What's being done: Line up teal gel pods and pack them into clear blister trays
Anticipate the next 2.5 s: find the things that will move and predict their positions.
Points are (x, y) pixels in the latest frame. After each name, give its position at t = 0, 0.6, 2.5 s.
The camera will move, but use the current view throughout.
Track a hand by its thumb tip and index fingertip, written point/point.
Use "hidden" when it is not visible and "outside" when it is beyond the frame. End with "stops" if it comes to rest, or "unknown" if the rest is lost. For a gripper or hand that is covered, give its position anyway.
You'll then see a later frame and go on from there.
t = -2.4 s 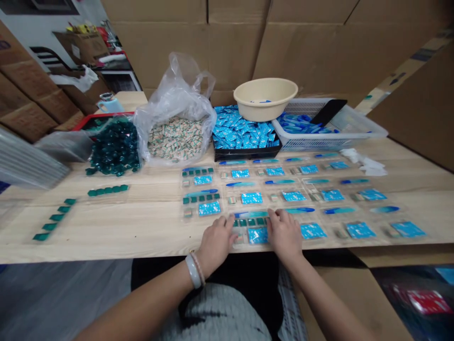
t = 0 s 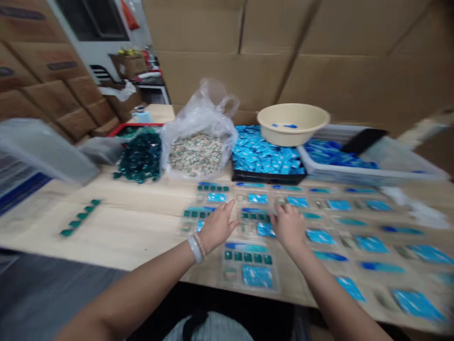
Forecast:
strip of teal gel pods: (81, 218) (110, 224) (261, 191)
left hand: (233, 221)/(230, 203) (88, 244)/(93, 245) unknown
right hand: (273, 214)/(274, 213) (135, 223)/(143, 206) (279, 194)/(278, 184)

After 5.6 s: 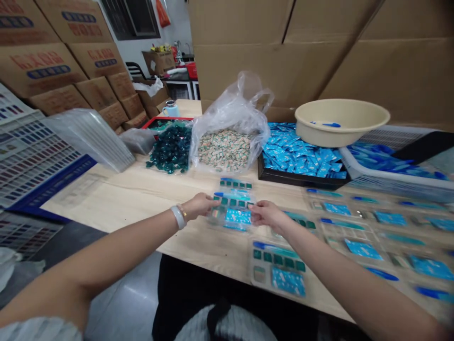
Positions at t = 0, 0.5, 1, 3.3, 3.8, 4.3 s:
strip of teal gel pods: (233, 202) (218, 212) (237, 179) (287, 198) (299, 180) (288, 181)
filled clear blister tray: (233, 210) (218, 219) (237, 184) (289, 207) (304, 187) (292, 190)
filled clear blister tray: (228, 219) (223, 224) (238, 190) hidden hidden hidden
left hand: (223, 202)/(216, 207) (211, 211)/(206, 221) (235, 177)/(233, 182) (276, 197)/(276, 202) (281, 181)/(279, 185) (236, 183)/(241, 188)
right hand: (247, 206)/(253, 211) (232, 213)/(238, 219) (245, 175)/(244, 181) (303, 197)/(295, 192) (391, 253)/(384, 255) (327, 259)/(323, 243)

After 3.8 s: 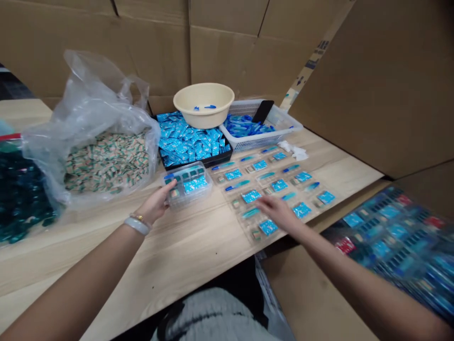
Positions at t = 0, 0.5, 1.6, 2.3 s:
strip of teal gel pods: (188, 175) (179, 181) hidden hidden
filled clear blister tray: (189, 182) (180, 191) hidden hidden
left hand: (177, 181)/(178, 186) (124, 211)/(136, 212) outside outside
right hand: (254, 202)/(253, 204) (221, 237)/(217, 224) (10, 307)/outside outside

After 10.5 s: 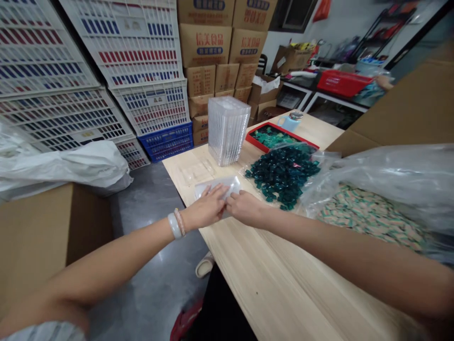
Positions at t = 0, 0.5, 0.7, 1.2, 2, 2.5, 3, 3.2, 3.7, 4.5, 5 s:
short stack of clear trays: (219, 196) (223, 198) (219, 197) (220, 194) (219, 192) (215, 184) (215, 184) (215, 184) (217, 187) (219, 184) (219, 188)
empty clear plastic tray: hidden hidden hidden (224, 181) (309, 256) stops
empty clear plastic tray: hidden hidden hidden hidden hidden (265, 264) (365, 339) (345, 333) hidden hidden hidden
left hand: (224, 214)/(224, 209) (222, 209)/(226, 193) (220, 207)/(225, 192) (215, 196)/(218, 169) (221, 203)/(228, 187) (221, 211)/(225, 188) (291, 273)/(294, 256) (253, 218)/(254, 198) (216, 199)/(220, 184) (217, 200)/(216, 193) (216, 188)/(215, 188)
right hand: (232, 207)/(230, 208) (263, 241)/(260, 237) (227, 201)/(227, 202) (250, 216)/(245, 219) (228, 199)/(229, 202) (282, 296)/(278, 291) outside (320, 306)/(315, 293) (228, 191)/(228, 192) (226, 192)/(225, 193) (237, 183)/(235, 176)

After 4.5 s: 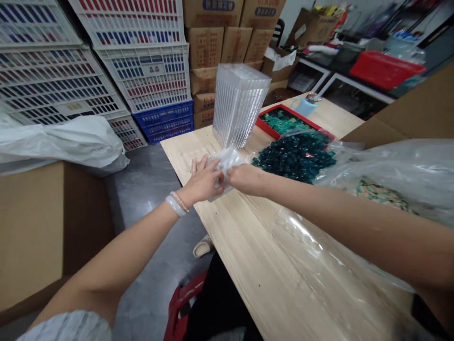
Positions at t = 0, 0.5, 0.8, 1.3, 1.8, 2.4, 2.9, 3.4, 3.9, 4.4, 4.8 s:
empty clear plastic tray: hidden (230, 160) (238, 208) (257, 294) (260, 282) stops
handful of teal gel pods: hidden hidden hidden hidden hidden hidden (284, 187) (287, 185) (307, 191) (297, 183) (280, 179)
left hand: (222, 190)/(221, 182) (224, 177)/(222, 178) (262, 289)/(263, 291) (260, 240)/(258, 229) (280, 249)/(275, 236) (287, 275)/(285, 244) (283, 190)/(283, 188) (287, 189)/(289, 181) (310, 189)/(311, 186) (296, 183)/(298, 178) (279, 179)/(282, 176)
right hand: (234, 182)/(231, 183) (250, 174)/(248, 164) (286, 248)/(287, 226) (312, 305)/(303, 289) (328, 313)/(335, 293) (344, 326)/(352, 304) (288, 192)/(283, 188) (292, 191)/(288, 185) (311, 190)/(309, 190) (301, 186)/(296, 176) (313, 186)/(308, 180)

